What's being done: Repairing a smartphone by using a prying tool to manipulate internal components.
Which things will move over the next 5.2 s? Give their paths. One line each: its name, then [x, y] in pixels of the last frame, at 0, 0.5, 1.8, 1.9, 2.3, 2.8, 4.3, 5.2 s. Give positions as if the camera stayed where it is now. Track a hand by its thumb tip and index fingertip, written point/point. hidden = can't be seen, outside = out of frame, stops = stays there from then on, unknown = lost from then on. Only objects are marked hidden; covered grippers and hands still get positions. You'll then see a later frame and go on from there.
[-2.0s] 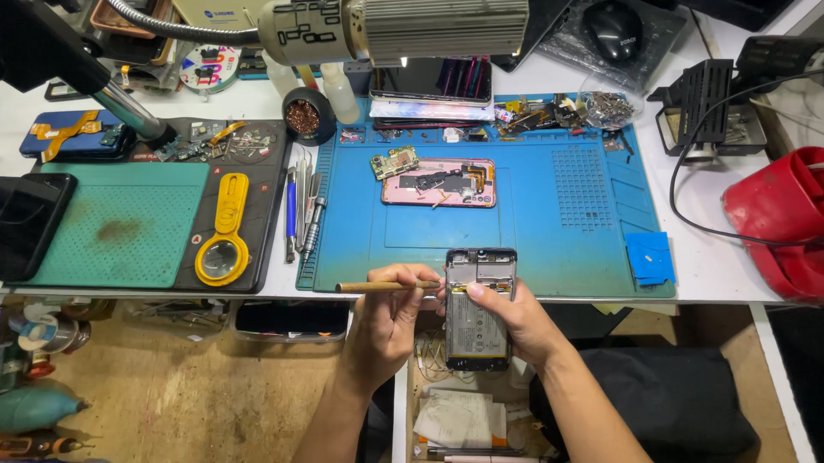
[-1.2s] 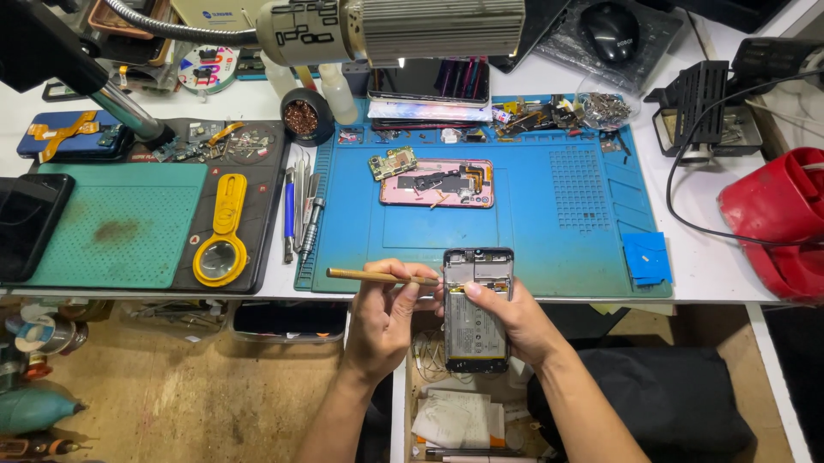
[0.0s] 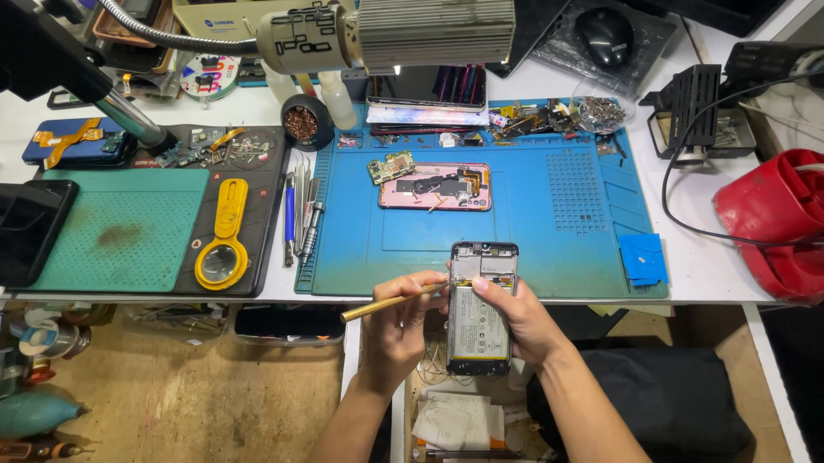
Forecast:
gold-handled prying knife: [394, 301] [382, 287] [383, 281] [384, 280] [386, 280] [386, 280] [386, 278] [383, 269]
left hand: [424, 300]/[419, 292] [413, 290]/[405, 284] [410, 286]/[403, 279] [412, 285]/[404, 278] [413, 285]/[406, 280] [411, 283]/[405, 280] [409, 283]/[405, 279] [404, 277]/[399, 270]
right hand: [475, 284]/[459, 277] [473, 285]/[449, 284] [471, 287]/[452, 279] [471, 286]/[450, 280] [471, 285]/[449, 280] [469, 283]/[463, 284] [471, 285]/[463, 287] [462, 295]/[455, 292]

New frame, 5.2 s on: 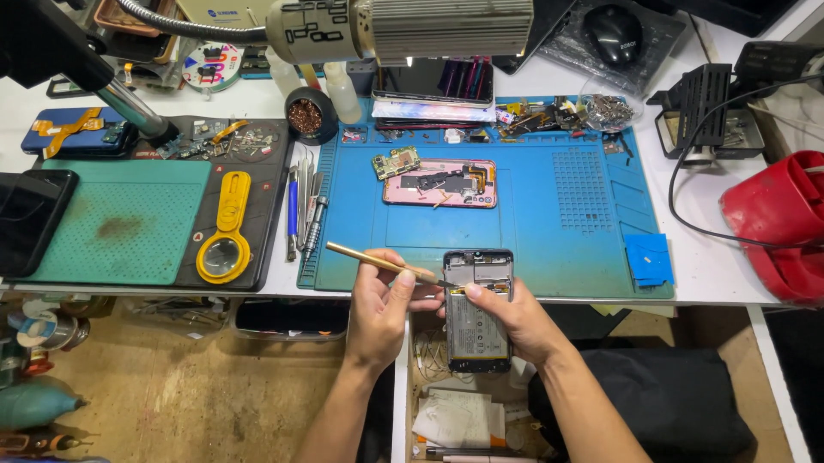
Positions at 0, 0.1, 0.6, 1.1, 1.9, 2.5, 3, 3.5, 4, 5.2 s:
gold-handled prying knife: [386, 265] [387, 265] [383, 264] [366, 262] [381, 275] [381, 275] [386, 282] [389, 280] [386, 265] [386, 267]
left hand: [407, 273]/[403, 267] [406, 273]/[401, 264] [401, 269]/[394, 260] [385, 262]/[376, 257] [411, 272]/[397, 270] [411, 274]/[400, 267] [418, 287]/[398, 276] [418, 287]/[402, 281] [406, 270]/[387, 260] [413, 268]/[417, 268]
right hand: [466, 292]/[459, 289] [465, 290]/[456, 288] [466, 287]/[459, 281] [486, 277]/[464, 263] [478, 283]/[449, 255] [472, 275]/[454, 256] [472, 279]/[450, 254] [469, 282]/[448, 257] [466, 277]/[458, 269] [467, 266]/[461, 269]

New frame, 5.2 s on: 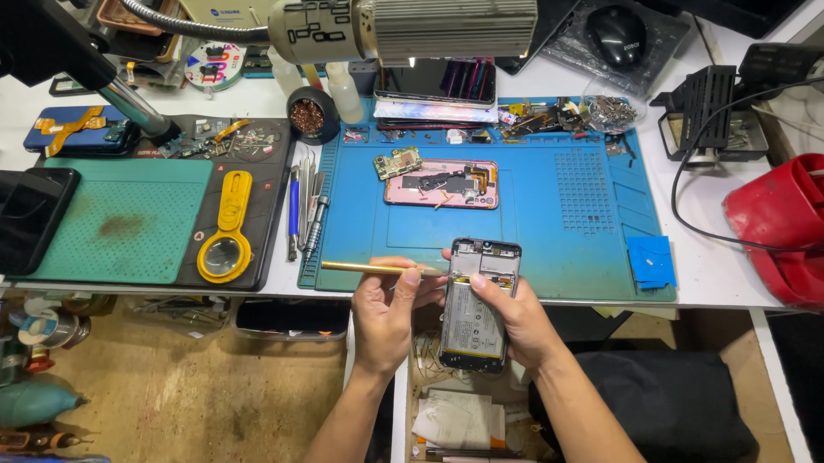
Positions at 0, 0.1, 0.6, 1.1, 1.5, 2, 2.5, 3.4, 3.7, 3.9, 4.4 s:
gold-handled prying knife: [386, 269] [387, 269] [392, 273] [351, 261] [340, 250] [353, 251] [352, 250] [356, 250] [343, 252] [354, 278] [376, 289]
left hand: [413, 270]/[417, 269] [414, 269]/[416, 269] [418, 272]/[421, 270] [358, 256]/[375, 259] [357, 250]/[359, 254] [370, 250]/[371, 259] [370, 249]/[370, 257] [374, 249]/[375, 256] [375, 255]/[363, 251] [404, 272]/[382, 267] [425, 279]/[418, 272]
right hand: [468, 268]/[461, 271] [467, 268]/[461, 271] [475, 268]/[465, 270] [480, 273]/[464, 265] [469, 285]/[444, 258] [469, 282]/[439, 263] [459, 291]/[434, 272] [456, 290]/[433, 272] [461, 282]/[440, 270] [465, 276]/[447, 262] [463, 274]/[448, 259]

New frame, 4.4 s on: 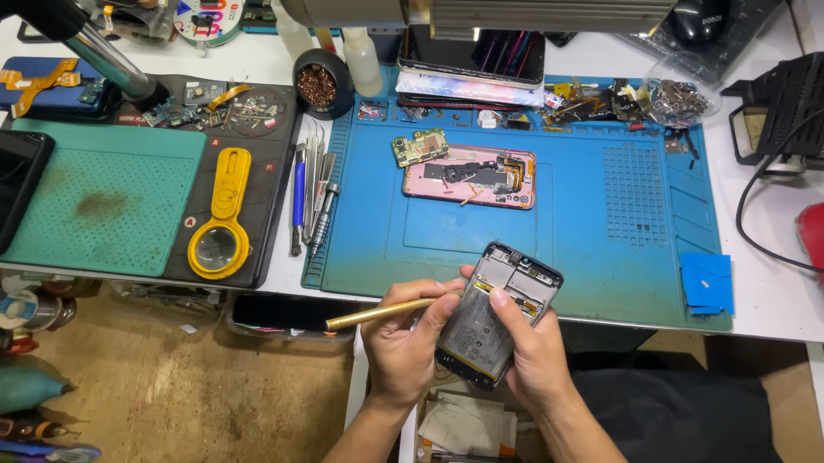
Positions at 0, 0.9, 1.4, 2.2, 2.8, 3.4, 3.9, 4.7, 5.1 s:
gold-handled prying knife: [394, 309] [390, 299] [389, 296] [388, 296] [387, 284] [374, 284] [396, 295] stops
left hand: [452, 301]/[444, 292] [448, 292]/[443, 289] [444, 287]/[439, 287] [441, 285]/[435, 285] [432, 275]/[428, 277] [417, 281]/[405, 273] [444, 297]/[431, 284] stops

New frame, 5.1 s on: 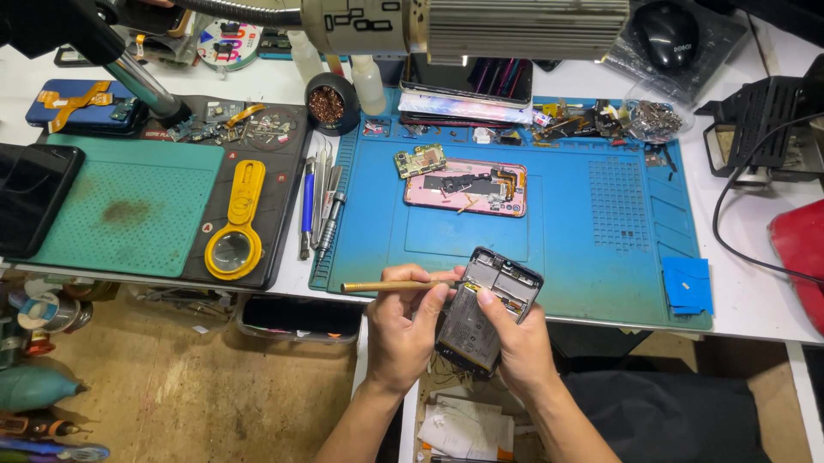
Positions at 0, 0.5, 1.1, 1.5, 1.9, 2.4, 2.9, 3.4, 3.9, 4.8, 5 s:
gold-handled prying knife: [400, 286] [398, 282] [402, 282] [402, 282] [394, 280] [400, 280] [396, 285] [401, 286] [402, 291] [404, 301] [405, 305]
left hand: [441, 287]/[430, 282] [441, 286]/[428, 281] [443, 287]/[431, 280] [445, 287]/[431, 279] [437, 282]/[422, 278] [442, 287]/[429, 280] [438, 291]/[427, 285] [441, 292]/[430, 283] [444, 295]/[432, 287] [447, 300]/[437, 295] [448, 302]/[440, 297]

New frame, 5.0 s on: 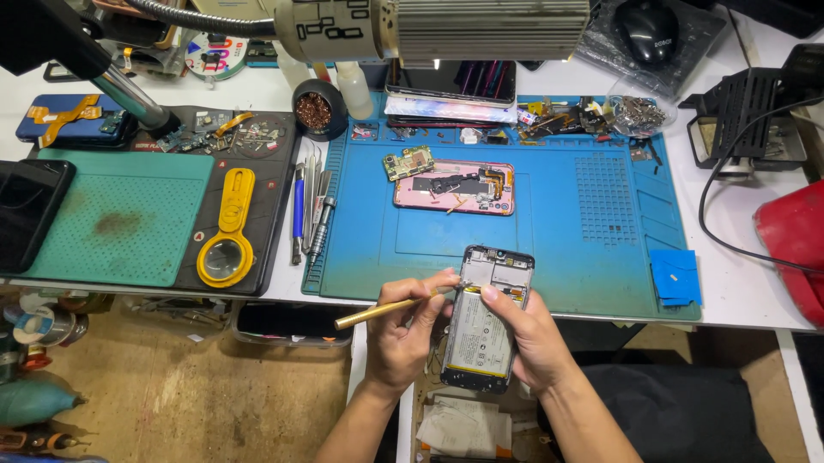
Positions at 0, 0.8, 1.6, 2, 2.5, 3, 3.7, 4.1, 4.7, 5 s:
gold-handled prying knife: [393, 306] [391, 305] [389, 302] [394, 304] [393, 302] [392, 303] [394, 301] [394, 300] [404, 326] [396, 311]

